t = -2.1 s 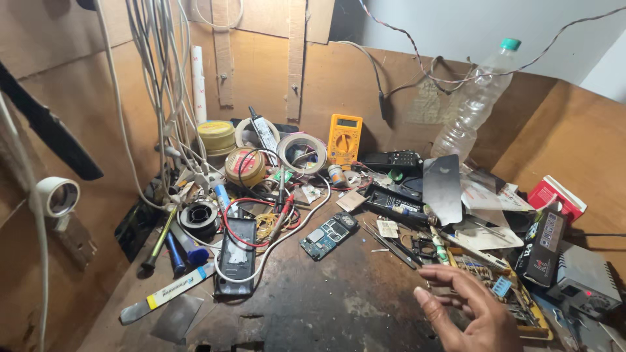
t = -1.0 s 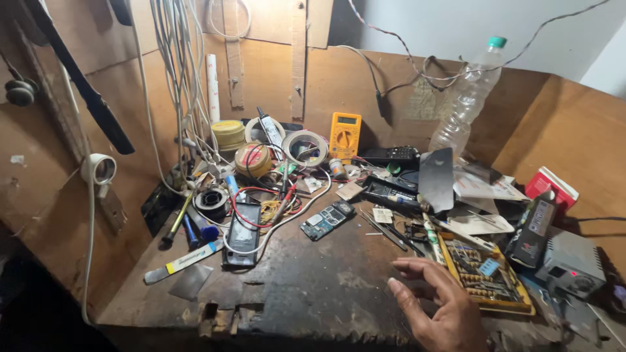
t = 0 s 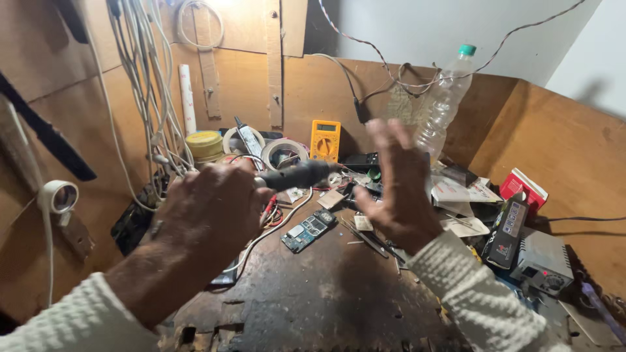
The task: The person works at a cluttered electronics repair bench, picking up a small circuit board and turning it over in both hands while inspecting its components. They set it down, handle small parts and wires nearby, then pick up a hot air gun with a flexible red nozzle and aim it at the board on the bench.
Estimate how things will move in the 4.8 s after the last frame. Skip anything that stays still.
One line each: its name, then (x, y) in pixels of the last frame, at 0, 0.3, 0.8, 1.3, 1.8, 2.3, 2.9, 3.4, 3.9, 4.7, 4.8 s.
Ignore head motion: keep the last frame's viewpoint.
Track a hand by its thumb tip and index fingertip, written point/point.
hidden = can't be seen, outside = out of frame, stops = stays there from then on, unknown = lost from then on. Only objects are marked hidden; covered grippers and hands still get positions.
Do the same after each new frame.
hot air gun with red hose: (276, 180) (290, 175) (295, 160) (260, 167) (259, 161) (267, 155) (271, 159) (276, 146) (282, 146) (275, 140) (283, 146)
left hand: (273, 189)/(253, 183) (287, 185)/(269, 192) (318, 205)/(313, 201) (282, 144)/(289, 138) (288, 145)/(287, 168) (291, 140)/(289, 163) (295, 148)/(293, 166) (297, 136)/(297, 151) (308, 137)/(300, 148) (298, 134)/(299, 147) (304, 141)/(300, 147)
right hand: (357, 189)/(374, 128) (313, 197)/(307, 159) (307, 169)/(304, 144) (294, 177)/(296, 145) (335, 200)/(348, 205) (340, 204)/(350, 203) (335, 212)/(343, 202) (339, 226)/(347, 214) (347, 222)/(349, 208) stops

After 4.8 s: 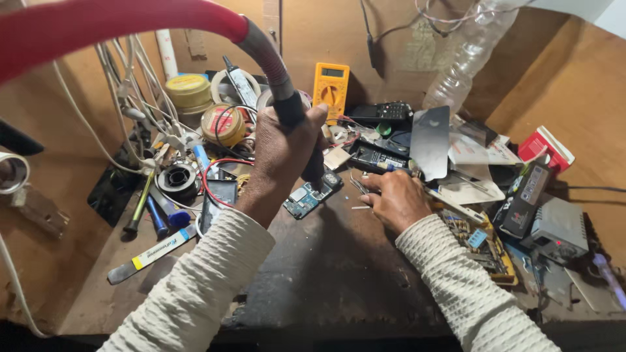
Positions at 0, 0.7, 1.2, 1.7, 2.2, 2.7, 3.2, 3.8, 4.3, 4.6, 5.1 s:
hot air gun with red hose: (290, 110) (300, 116) (296, 119) (290, 114) (301, 123) (280, 114) (301, 116) (299, 119) (290, 117) (289, 117) (289, 110)
left hand: (316, 103)/(311, 111) (331, 112)/(327, 134) (327, 120)/(322, 137) (322, 119)/(319, 138) (328, 124)/(324, 144) (311, 119)/(310, 138) (325, 113)/(323, 134) (326, 118)/(323, 138) (323, 119)/(321, 138) (322, 119)/(319, 138) (318, 111)/(315, 133)
right hand: (363, 199)/(366, 181) (363, 200)/(365, 184) (362, 205)/(364, 190) (357, 206)/(361, 191) stops

